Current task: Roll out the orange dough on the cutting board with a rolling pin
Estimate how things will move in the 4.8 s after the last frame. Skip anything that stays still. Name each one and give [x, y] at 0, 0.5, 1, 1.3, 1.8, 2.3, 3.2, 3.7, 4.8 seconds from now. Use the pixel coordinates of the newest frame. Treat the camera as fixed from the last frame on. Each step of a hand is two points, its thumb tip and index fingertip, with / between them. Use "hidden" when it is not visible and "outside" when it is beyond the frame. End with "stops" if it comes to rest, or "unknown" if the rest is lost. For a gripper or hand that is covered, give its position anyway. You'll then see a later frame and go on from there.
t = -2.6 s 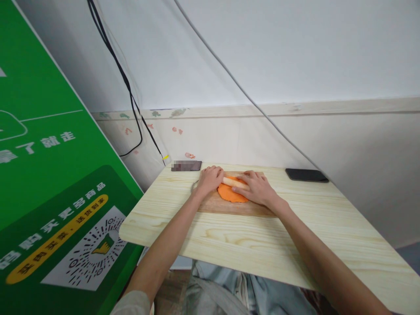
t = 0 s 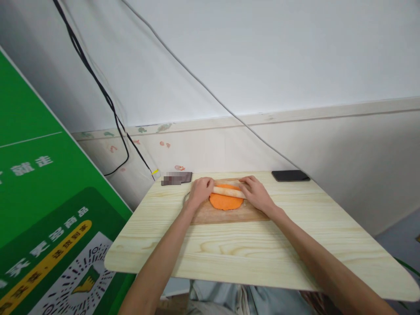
left hand: [211, 182]/[212, 188] [213, 182]/[214, 188] [215, 181]/[215, 188] [212, 180]/[217, 180] [211, 178]/[215, 176] [209, 182]/[216, 184] stops
right hand: [240, 185]/[237, 183] [239, 184]/[242, 192] [243, 179]/[244, 189] [241, 181]/[243, 192] [242, 180]/[242, 191] [242, 182]/[243, 192] [244, 185]/[240, 180] [245, 186]/[242, 184] [237, 184]/[238, 183]

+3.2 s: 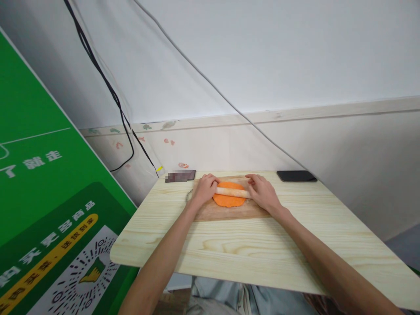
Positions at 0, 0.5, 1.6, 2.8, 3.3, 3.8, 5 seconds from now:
wooden rolling pin: [232, 192] [232, 193] [230, 188] [232, 184] stops

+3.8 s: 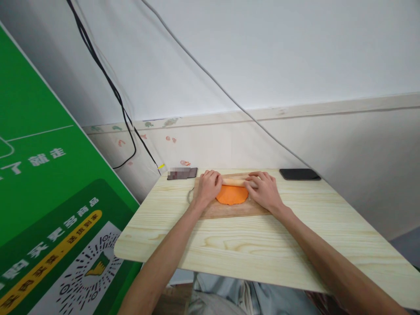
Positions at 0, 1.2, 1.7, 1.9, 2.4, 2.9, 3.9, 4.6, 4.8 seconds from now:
right hand: [246, 181]/[244, 181] [245, 182]/[244, 180] [245, 180]/[245, 181] [251, 179]/[247, 173] [247, 179]/[245, 180] [249, 181]/[247, 180] [247, 185]/[244, 182] [249, 178]/[247, 175] [246, 187]/[245, 180]

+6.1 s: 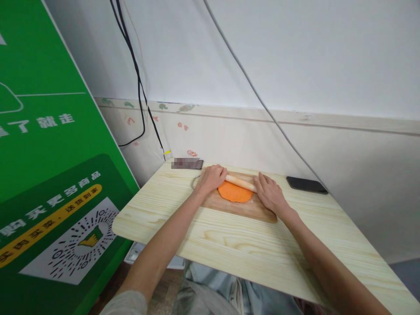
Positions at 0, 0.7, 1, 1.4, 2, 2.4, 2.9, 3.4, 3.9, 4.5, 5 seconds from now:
left hand: [225, 168]/[223, 175] [225, 168]/[223, 175] [224, 168]/[224, 174] [224, 168]/[223, 175] [222, 169]/[224, 174] [216, 175]/[226, 174] [227, 174]/[226, 170] [222, 179]/[221, 176] [220, 182]/[220, 176] [221, 177]/[221, 176] [221, 176]/[219, 177]
right hand: [257, 180]/[258, 173] [256, 178]/[254, 174] [254, 183]/[252, 178] [255, 181]/[250, 180] [257, 179]/[252, 181] [259, 184]/[250, 182] [258, 185]/[250, 179] [257, 183]/[251, 179] [259, 183]/[252, 180] stops

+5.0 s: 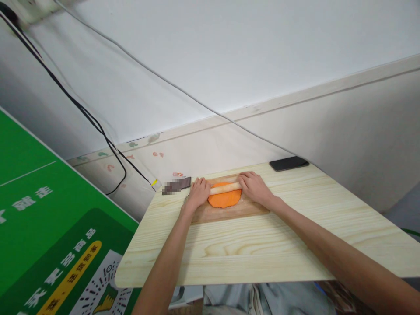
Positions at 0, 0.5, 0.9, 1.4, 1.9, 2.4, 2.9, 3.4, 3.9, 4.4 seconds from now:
wooden rolling pin: [224, 188] [228, 196] [225, 190] [228, 197] [226, 190] [225, 188] [226, 194] [226, 194] [226, 188] [225, 188]
left hand: [210, 186]/[210, 187] [210, 195]/[210, 189] [211, 187]/[209, 183] [213, 197]/[211, 188] [212, 184]/[213, 184] [211, 184]/[212, 185] [211, 192]/[213, 192] [212, 190]/[214, 188] [212, 182]/[213, 183] [213, 182]/[214, 184]
right hand: [240, 178]/[238, 181] [244, 192]/[241, 182] [235, 179]/[235, 179] [239, 189]/[238, 186] [234, 178]/[236, 178] [232, 177]/[236, 177] [235, 184]/[237, 182] [234, 184]/[236, 183] [232, 179]/[233, 179] [231, 177]/[234, 178]

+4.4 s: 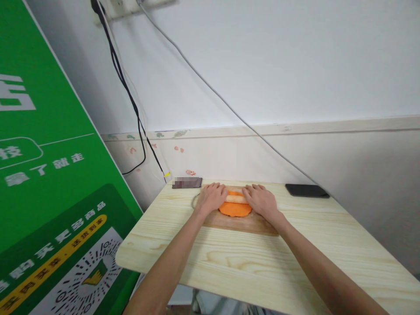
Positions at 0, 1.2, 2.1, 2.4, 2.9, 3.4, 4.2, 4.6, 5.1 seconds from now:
left hand: [224, 188]/[224, 191] [223, 192]/[222, 194] [223, 188]/[223, 191] [224, 197]/[222, 197] [224, 190]/[224, 192] [225, 200]/[223, 193] [231, 191]/[224, 190] [229, 195]/[224, 193] [228, 191]/[224, 190]
right hand: [245, 189]/[246, 191] [247, 194]/[248, 197] [246, 192]/[248, 192] [246, 201]/[249, 197] [247, 191]/[248, 193] [245, 203]/[246, 192] [239, 194]/[242, 184] [236, 202]/[241, 189] [238, 194]/[242, 189]

